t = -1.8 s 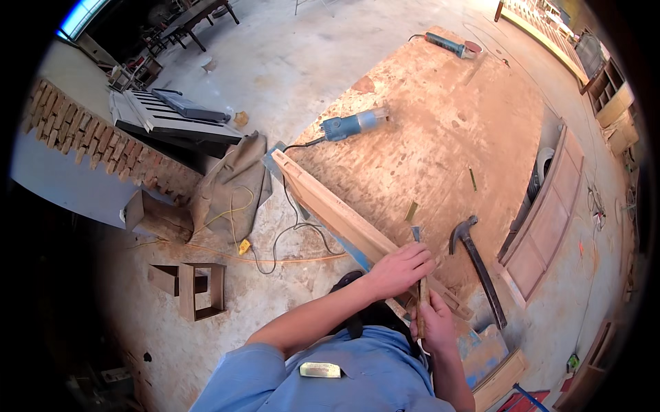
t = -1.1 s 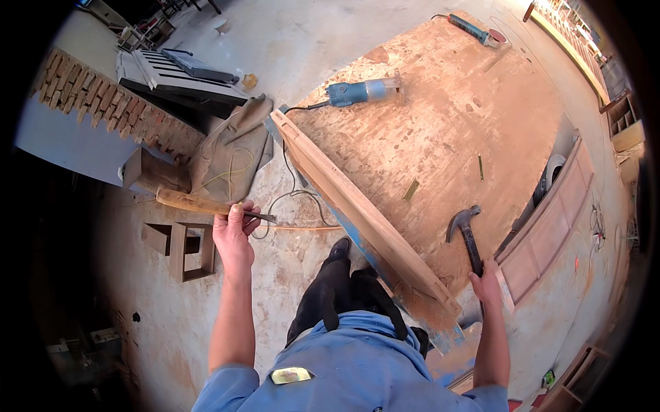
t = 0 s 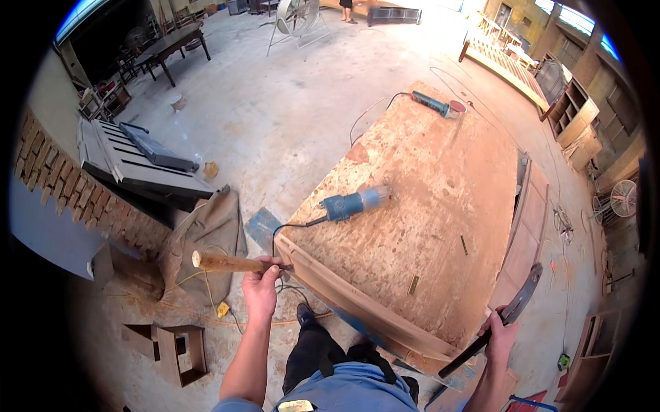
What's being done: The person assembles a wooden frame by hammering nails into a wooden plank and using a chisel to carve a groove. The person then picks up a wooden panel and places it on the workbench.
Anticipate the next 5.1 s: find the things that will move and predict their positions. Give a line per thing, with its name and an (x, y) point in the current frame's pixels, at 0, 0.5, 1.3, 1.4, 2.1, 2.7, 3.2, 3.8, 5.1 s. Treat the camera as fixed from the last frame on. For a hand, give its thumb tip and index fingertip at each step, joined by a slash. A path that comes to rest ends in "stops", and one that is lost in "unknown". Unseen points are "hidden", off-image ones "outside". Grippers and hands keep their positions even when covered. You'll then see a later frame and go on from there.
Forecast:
wooden-handled chisel: (243, 265) (232, 239) (235, 233) (240, 228) (248, 217) (251, 218) (236, 212) (247, 254) (258, 265)
claw hammer: (497, 325) (420, 333) (401, 314) (400, 313) (407, 328) (410, 330) (412, 329) (408, 321) (394, 327)
left hand: (276, 266)/(272, 258) (258, 248)/(255, 242) (265, 247)/(258, 236) (271, 246)/(266, 237) (269, 219)/(270, 218) (268, 220)/(273, 223) (264, 223)/(267, 223) (284, 253)/(283, 249) (289, 257)/(289, 254)
right hand: (495, 313)/(496, 314) (411, 327)/(416, 329) (386, 318)/(395, 320) (386, 317)/(396, 321) (399, 333)/(408, 321) (401, 336)/(412, 330) (402, 336)/(410, 324) (396, 330)/(403, 325) (382, 336)/(393, 329)

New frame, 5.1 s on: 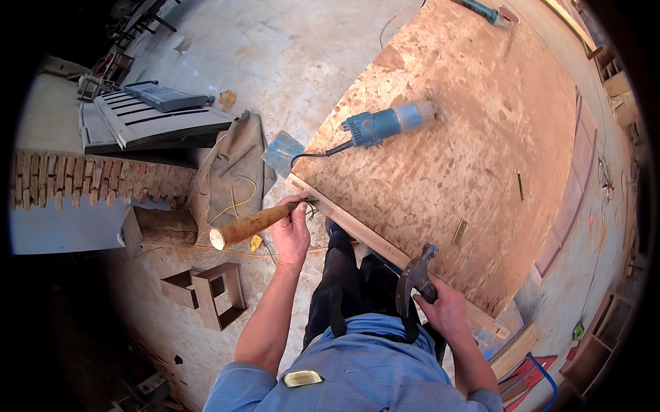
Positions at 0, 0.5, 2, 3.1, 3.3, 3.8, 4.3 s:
wooden-handled chisel: (265, 218) (273, 214) (297, 177) (288, 172) (290, 175) (292, 175) (301, 173)
claw hammer: (430, 294) (429, 293) (422, 276) (415, 273) (415, 270) (436, 259) (435, 251)
left hand: (303, 203)/(303, 199) (306, 202)/(307, 198) (316, 189)/(306, 195) (308, 187)/(303, 184) (308, 186)/(302, 185) (311, 187)/(305, 188) (314, 188)/(307, 192)
right hand: (415, 299)/(428, 289) (414, 299)/(425, 286) (408, 286)/(423, 278) (405, 282)/(418, 275) (405, 282)/(416, 272) (423, 278)/(433, 260) (419, 279)/(429, 247)

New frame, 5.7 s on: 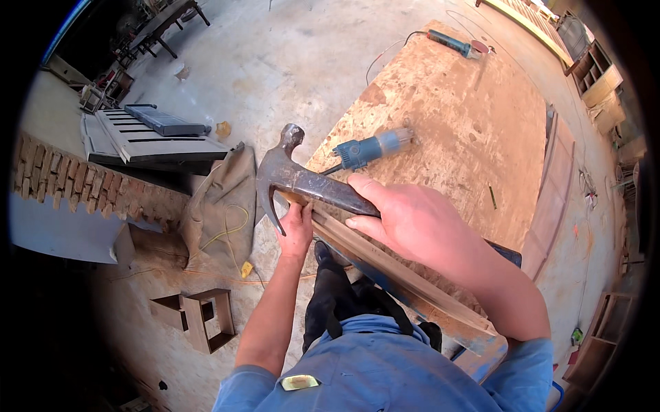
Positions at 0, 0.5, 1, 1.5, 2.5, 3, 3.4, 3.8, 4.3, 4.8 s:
wooden-handled chisel: (296, 200) (266, 189) (278, 202) (297, 200) (274, 186) (294, 195) (301, 201) (301, 199) (269, 185) (294, 195)
claw hammer: (361, 204) (409, 216) (421, 223) (387, 205) (412, 212) (417, 213) (391, 205) (371, 192) (389, 207) (407, 208)
right hand: (361, 222)/(362, 185) (406, 236)/(408, 209) (420, 241)/(421, 217) (389, 233)/(394, 187) (414, 236)/(418, 205) (416, 234)/(420, 203) (398, 234)/(401, 190) (380, 230)/(381, 178) (399, 235)/(400, 203) (411, 235)/(414, 201)

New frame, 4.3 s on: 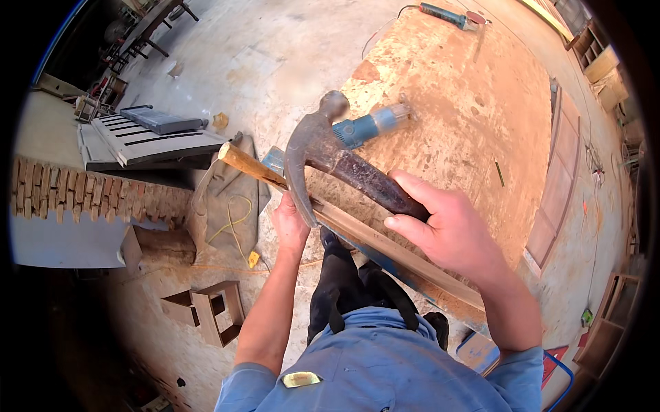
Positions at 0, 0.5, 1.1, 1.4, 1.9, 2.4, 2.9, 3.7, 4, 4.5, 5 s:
wooden-handled chisel: (263, 173) (289, 182) (300, 185) (302, 191) (313, 187) (287, 183) (294, 181) (310, 212) (319, 231) (310, 232) (317, 228)
claw hammer: (384, 191) (405, 190) (377, 186) (372, 191) (407, 223) (410, 243) (414, 244) (413, 240) (435, 243) (437, 206) (445, 208)
left hand: (306, 195)/(304, 192) (315, 199)/(311, 198) (319, 200)/(312, 204) (319, 202)/(312, 207) (325, 199)/(318, 198) (306, 182)/(300, 179) (304, 196)/(296, 187) (317, 228)/(307, 212) (322, 243)/(314, 230) (317, 248)/(305, 234) (322, 242)/(312, 232)
right hand: (396, 221)/(397, 185) (410, 220)/(413, 182) (387, 223)/(391, 168) (380, 220)/(383, 170) (400, 248)/(414, 233) (401, 261)/(417, 259) (404, 255)/(417, 255) (404, 253)/(418, 248) (426, 233)/(432, 237) (439, 188)/(439, 195) (457, 185)/(464, 183)

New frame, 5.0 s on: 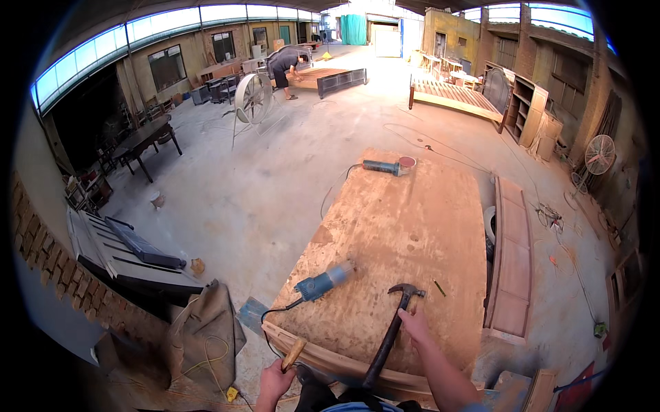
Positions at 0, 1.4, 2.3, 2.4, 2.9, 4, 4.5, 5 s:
wooden-handled chisel: (290, 359) (228, 338) (254, 326) (254, 327) (252, 326) (268, 326) (273, 327) (277, 325)
claw hammer: (394, 329) (387, 333) (421, 333) (422, 335) (414, 346) (358, 316) (310, 306) (316, 291)
left hand: (295, 369)/(286, 363) (234, 339)/(238, 335) (283, 338)/(279, 332) (283, 338)/(279, 332) (282, 338)/(278, 332) (290, 342)/(284, 337) (293, 341)/(287, 339) (293, 343)/(289, 340)
right hand: (399, 309)/(406, 305) (408, 303)/(412, 295) (420, 333)/(420, 332) (419, 335)/(420, 334) (410, 355)/(412, 352) (362, 337)/(359, 310) (321, 322)/(312, 291) (327, 325)/(322, 298)

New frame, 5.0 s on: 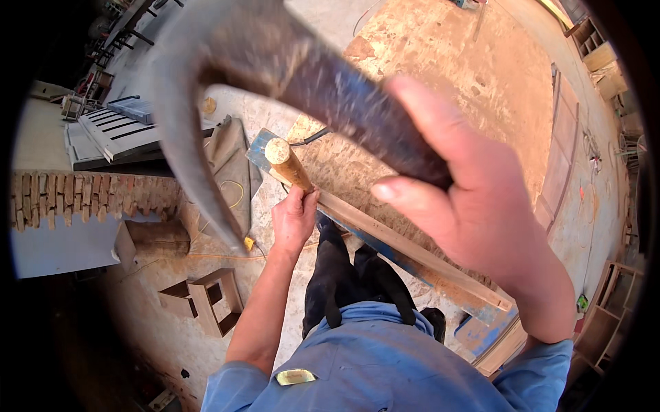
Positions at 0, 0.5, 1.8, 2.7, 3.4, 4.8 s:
wooden-handled chisel: (293, 170) (299, 187) (239, 166) (246, 153) (265, 162) (217, 172)
claw hammer: (366, 118) (375, 189) (403, 239) (402, 240) (401, 214) (473, 188)
left hand: (313, 195)/(308, 192) (315, 197)/(313, 191) (280, 175)/(276, 176) (285, 174)/(280, 173) (293, 179)/(283, 175) (263, 172)/(262, 172)
right hand: (383, 200)/(378, 136) (388, 219)/(387, 175) (398, 256)/(414, 254) (397, 257)/(413, 254) (397, 242)/(411, 219) (470, 196)/(480, 196)

